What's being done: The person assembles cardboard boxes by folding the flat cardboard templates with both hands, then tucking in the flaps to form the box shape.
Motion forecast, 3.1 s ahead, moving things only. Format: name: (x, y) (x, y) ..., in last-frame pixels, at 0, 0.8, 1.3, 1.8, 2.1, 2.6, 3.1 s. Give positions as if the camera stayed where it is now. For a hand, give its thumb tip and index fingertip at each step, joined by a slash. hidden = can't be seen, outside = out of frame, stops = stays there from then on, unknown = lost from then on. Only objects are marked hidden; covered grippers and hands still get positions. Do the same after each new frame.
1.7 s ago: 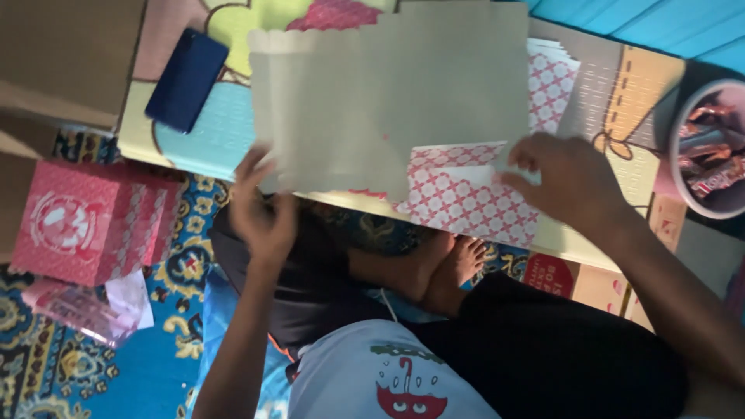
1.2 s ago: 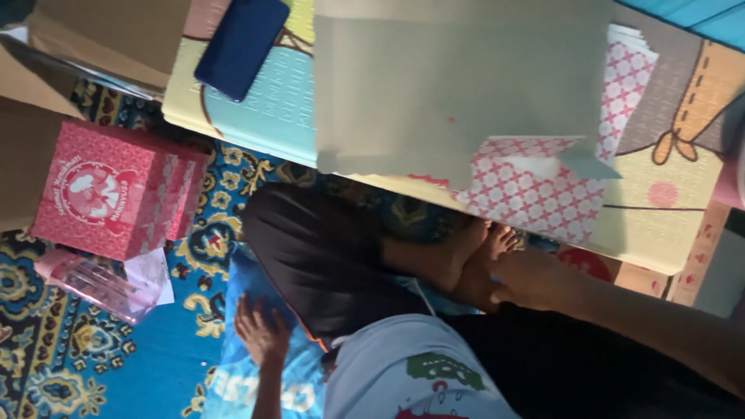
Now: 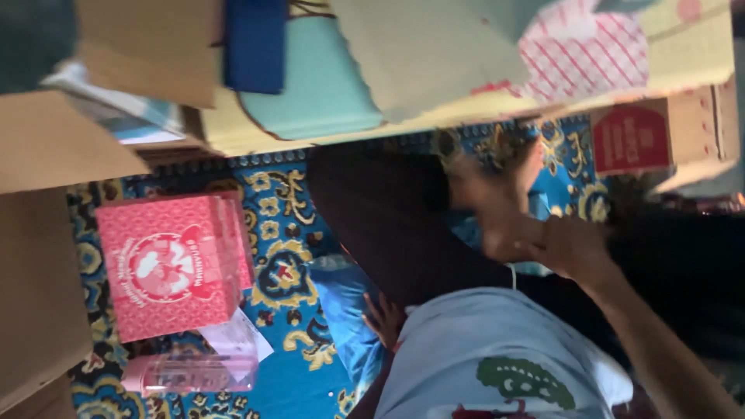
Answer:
dark blue smartphone: (255, 40) (255, 40) (255, 40) (264, 20) (381, 94) outside outside
left hand: (394, 308)/(393, 305) (408, 305)/(390, 290) (350, 172)/(345, 159) (285, 41)/(222, 4) (408, 107)/(363, 70) outside outside
right hand: (514, 246)/(549, 238) (484, 209)/(487, 176) (486, 228)/(480, 203) (519, 228)/(506, 216) (559, 218)/(545, 190) outside outside

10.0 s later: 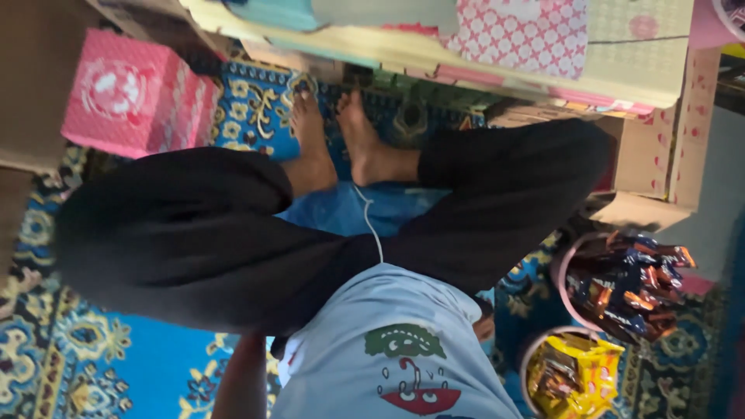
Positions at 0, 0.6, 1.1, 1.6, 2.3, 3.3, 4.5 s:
flat grey cardboard box template with pink patterned underside: (407, 7) (407, 7) (407, 7) (421, 4) (422, 31) (421, 19) (426, 27)

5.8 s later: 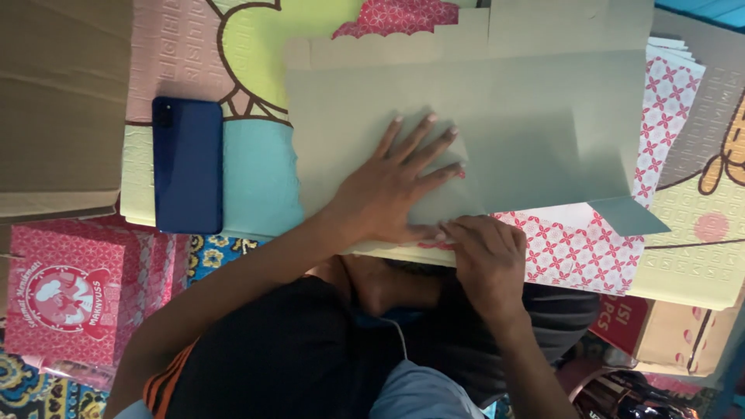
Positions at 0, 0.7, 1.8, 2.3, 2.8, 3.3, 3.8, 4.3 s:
right hand: (459, 232)/(446, 226) (463, 232)/(444, 225) (496, 244)/(466, 227) (502, 246)/(476, 225) (501, 247)/(487, 223) (494, 248)/(477, 227) (484, 243)/(466, 227) (470, 235)/(457, 226)

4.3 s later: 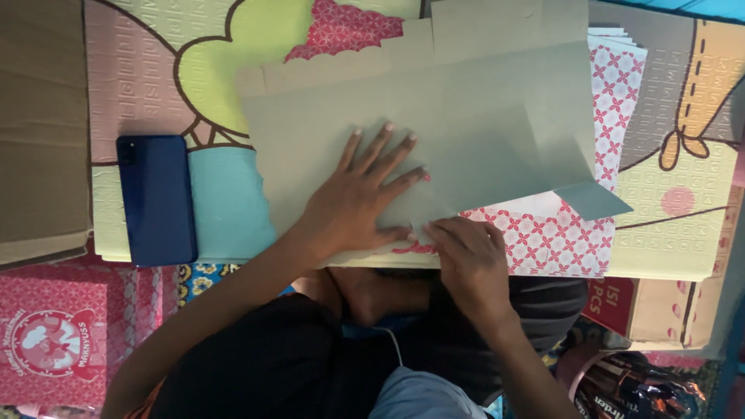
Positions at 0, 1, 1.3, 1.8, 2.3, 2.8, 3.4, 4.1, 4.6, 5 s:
left hand: (413, 236)/(425, 173) (419, 249)/(424, 175) (418, 248)/(425, 175) (417, 241)/(425, 174) (416, 240)/(426, 174) (420, 242)/(425, 174) (420, 236)/(423, 170) (448, 213)/(459, 128) stops
right hand: (442, 237)/(428, 230) (419, 237)/(414, 232) (421, 237)/(417, 233) (437, 235)/(425, 230) (449, 238)/(436, 230) (462, 241)/(448, 224) (462, 240)/(457, 222) (450, 248)/(454, 235) stops

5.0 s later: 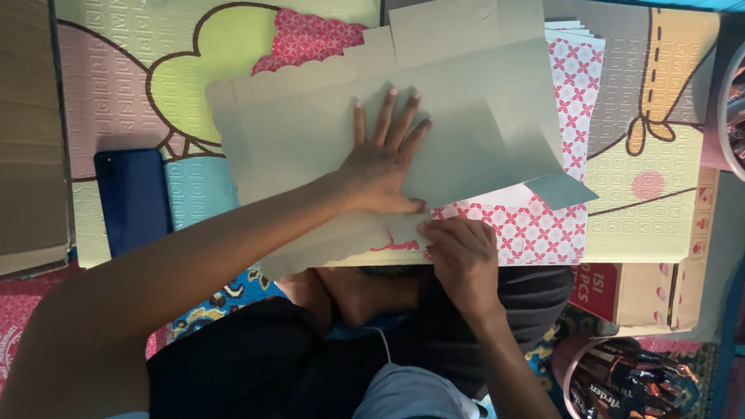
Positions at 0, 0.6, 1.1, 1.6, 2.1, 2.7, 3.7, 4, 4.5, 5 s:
left hand: (423, 208)/(427, 123) (422, 206)/(428, 122) (420, 209)/(427, 123) (414, 208)/(426, 122) (414, 212)/(426, 123) (409, 210)/(426, 121) (408, 211)/(425, 122) (405, 217)/(426, 122) (393, 205)/(426, 121) (398, 217)/(426, 122)
right hand: (428, 239)/(424, 232) (429, 223)/(428, 221) (431, 236)/(431, 234) (429, 219)/(428, 219) (430, 240)/(431, 237) (429, 234)/(430, 231) (429, 234)/(429, 232) (428, 241)/(430, 236) (422, 212)/(425, 209) (419, 235)/(424, 235)

